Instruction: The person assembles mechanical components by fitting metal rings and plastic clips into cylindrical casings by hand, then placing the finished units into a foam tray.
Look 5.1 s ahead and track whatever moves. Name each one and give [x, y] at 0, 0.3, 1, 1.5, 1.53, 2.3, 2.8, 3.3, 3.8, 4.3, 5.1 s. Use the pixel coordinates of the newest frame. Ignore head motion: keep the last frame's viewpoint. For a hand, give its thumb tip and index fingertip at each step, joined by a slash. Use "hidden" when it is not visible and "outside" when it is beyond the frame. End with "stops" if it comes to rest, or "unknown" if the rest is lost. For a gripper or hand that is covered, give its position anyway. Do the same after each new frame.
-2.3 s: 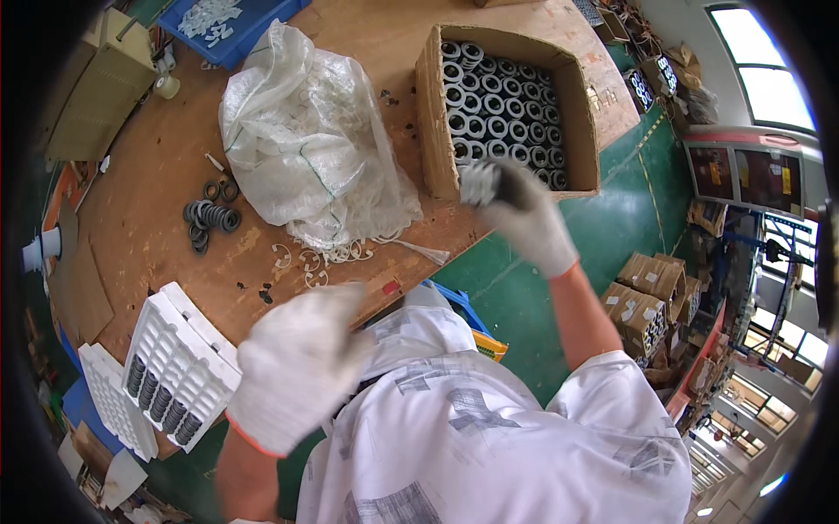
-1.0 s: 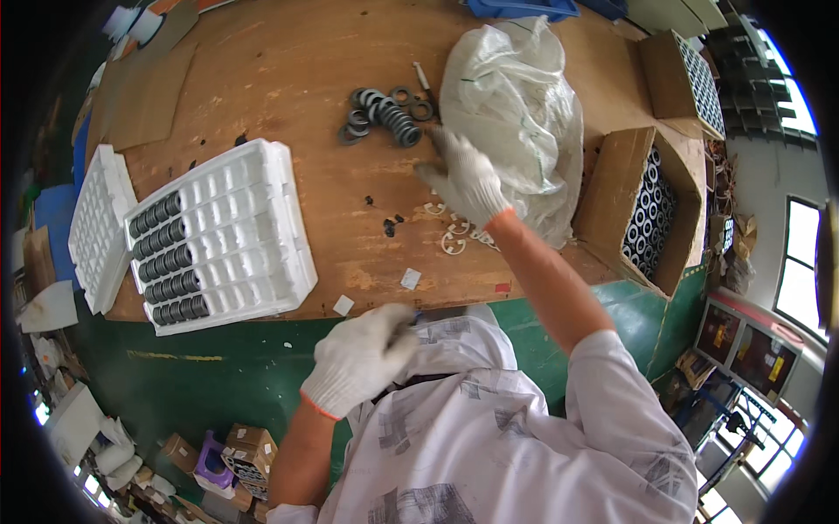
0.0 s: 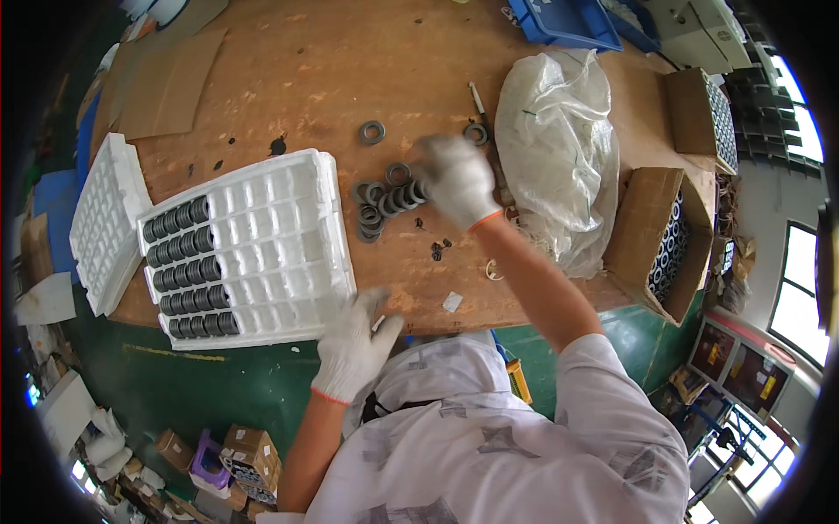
stack of gray metal rings: [404, 196] [414, 190] [401, 207] [390, 220] stops
gray metal ring: hidden hidden [428, 250] [445, 250] [446, 252] [449, 282] [450, 281] [448, 281] [437, 289] stops
gray metal ring: [372, 132] [387, 155] [425, 213] stops
white plastic clip: hidden hidden hidden [475, 240] [475, 240] [479, 253] [451, 278] [451, 281] [439, 289] stops
left hand: [395, 319]/[379, 300] [396, 150]/[379, 123] [415, 240]/[413, 212] [448, 267]/[436, 250] [454, 264]/[445, 253] [430, 297]/[423, 289] [442, 291]/[434, 303] [440, 281]/[429, 296] [427, 294]/[412, 304] [426, 297]/[411, 307] [432, 295]/[421, 301]
right hand: [417, 169]/[423, 151] [447, 173]/[445, 158] [470, 227]/[469, 209] [493, 239]/[493, 213] [493, 250]/[493, 224] [488, 254]/[488, 246] [460, 279]/[461, 272] [463, 281]/[462, 273] [452, 290]/[450, 283] [446, 292]/[446, 283] [449, 296]/[458, 293]

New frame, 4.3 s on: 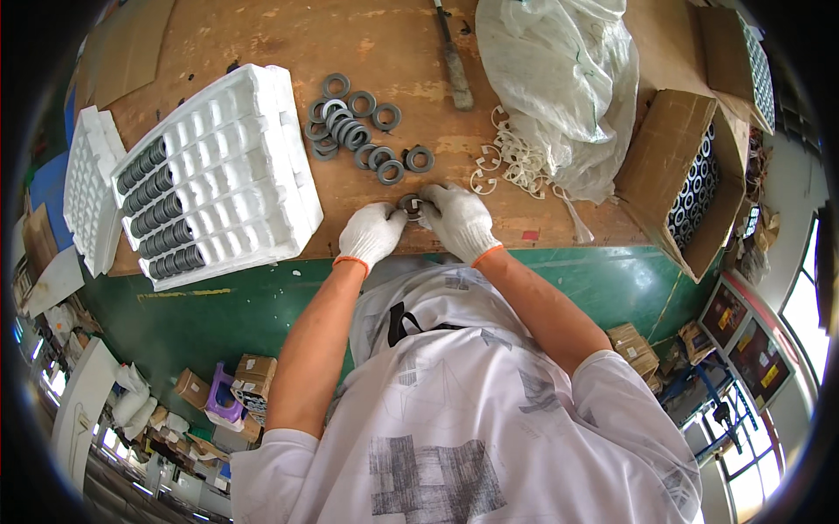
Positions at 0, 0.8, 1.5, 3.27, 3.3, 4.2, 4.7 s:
gray metal ring: [412, 207] [418, 204] [419, 205] [426, 203] [426, 204] [433, 209] hidden
gray metal ring: [418, 159] [418, 159] [418, 159] [419, 202] [419, 202] [427, 209] hidden
left hand: [402, 213]/[390, 225] [410, 210]/[401, 217] [412, 209]/[404, 215] [407, 205]/[404, 199] [407, 204]/[403, 198] [421, 209]/[417, 202] [383, 178]/[379, 168]
right hand: [424, 206]/[426, 197] [430, 211]/[442, 208] [422, 197]/[428, 188] [433, 213]/[428, 178] [433, 213]/[428, 176] [439, 221]/[446, 194] [388, 220]/[388, 204]

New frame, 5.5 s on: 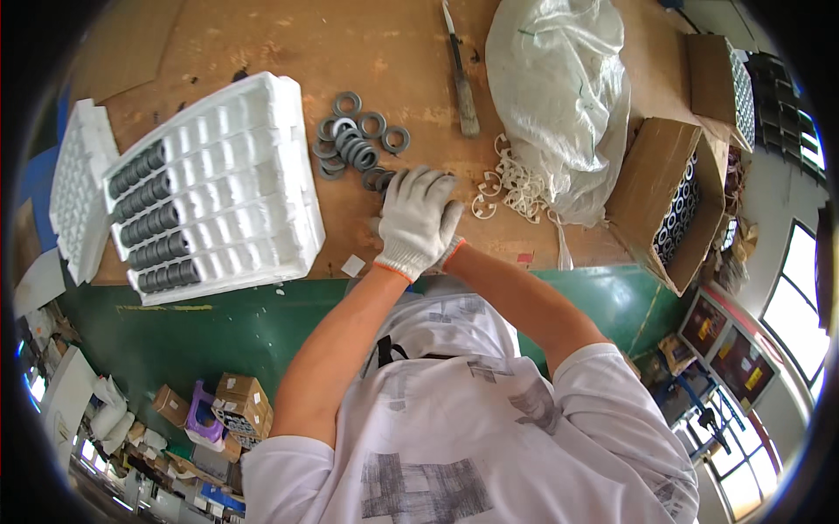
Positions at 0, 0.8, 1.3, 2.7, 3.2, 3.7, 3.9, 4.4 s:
left hand: [458, 208]/[452, 180] [371, 243]/[364, 227] [364, 266]/[363, 255] [410, 238]/[400, 239] [425, 229]/[412, 230] stops
right hand: [395, 196]/[409, 178] [419, 205]/[417, 190] [435, 184]/[438, 173] [438, 223]/[438, 216] [447, 224]/[448, 215] [446, 234]/[450, 215] [438, 234]/[447, 214] [435, 231]/[442, 213]

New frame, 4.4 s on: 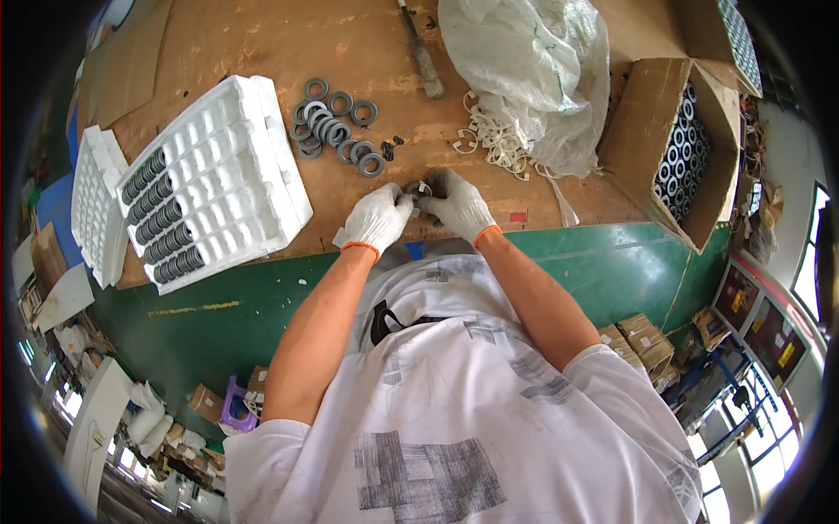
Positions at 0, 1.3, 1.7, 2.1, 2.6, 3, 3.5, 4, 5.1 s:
gray metal ring: [418, 194] [421, 196] [415, 202] [421, 197] [420, 200] [420, 200] [420, 199] [419, 198] [396, 198]
gray metal ring: [371, 165] [371, 165] [371, 165] [433, 169] [413, 197] hidden hidden hidden [390, 198]
white plastic clip: hidden hidden hidden [465, 141] [465, 141] [465, 141] [465, 141] [466, 139] [390, 199]
left hand: [409, 195]/[397, 201] [416, 202]/[410, 209] [417, 204]/[411, 209] [396, 205]/[393, 204] [405, 203]/[404, 196] [392, 162]/[385, 150] [439, 163]/[434, 142] [427, 192]/[419, 164] [384, 206]/[385, 217]
right hand: [421, 200]/[430, 183] [426, 191]/[425, 183] [401, 177]/[397, 162] [435, 180]/[440, 160] [427, 212]/[427, 174] [410, 191]/[417, 148] [393, 196]/[407, 161] [463, 162]/[471, 141] [402, 199]/[400, 187]

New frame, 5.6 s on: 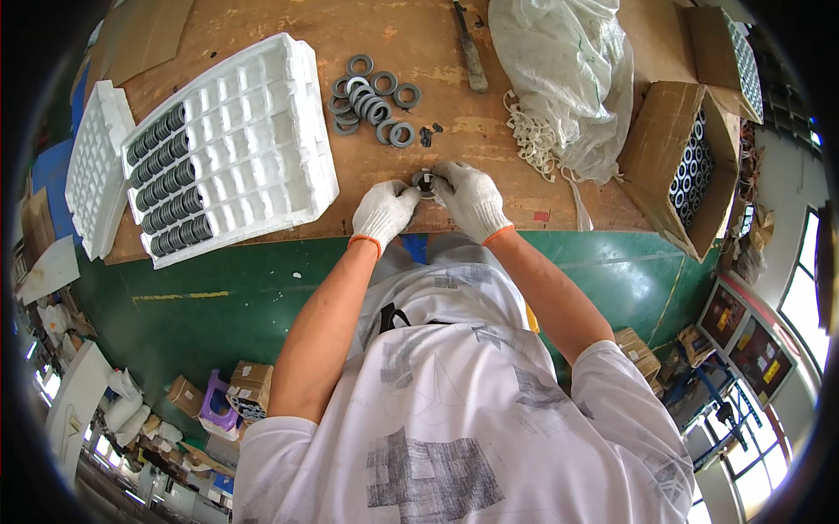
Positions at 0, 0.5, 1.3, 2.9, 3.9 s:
gray metal ring: [401, 135] [401, 135] [401, 135] [422, 183] hidden
left hand: [413, 191]/[411, 204] [414, 191]/[404, 205] [417, 189]/[408, 201] [410, 187]/[413, 185] [453, 150]/[445, 130]
right hand: [437, 184]/[438, 176] [435, 191]/[440, 172] [437, 171]/[441, 161] [437, 203]/[431, 164] [401, 166]/[402, 143]

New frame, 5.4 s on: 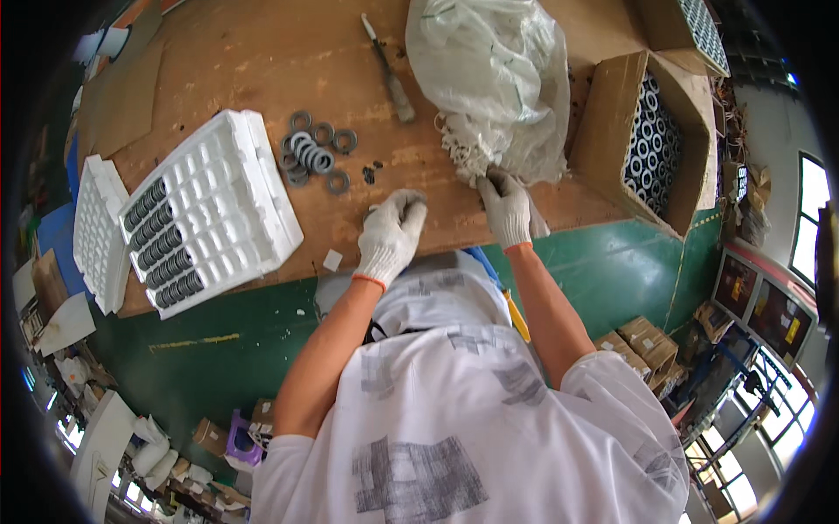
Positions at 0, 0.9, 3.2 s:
gray metal ring: [410, 210] [435, 214] [374, 248]
white plastic clip: hidden [454, 191] [393, 184]
left hand: [422, 206]/[421, 203] [436, 213]/[432, 211] [357, 225]/[384, 238]
right hand: [492, 174]/[492, 173] [459, 199]/[450, 201] [397, 251]/[384, 246]

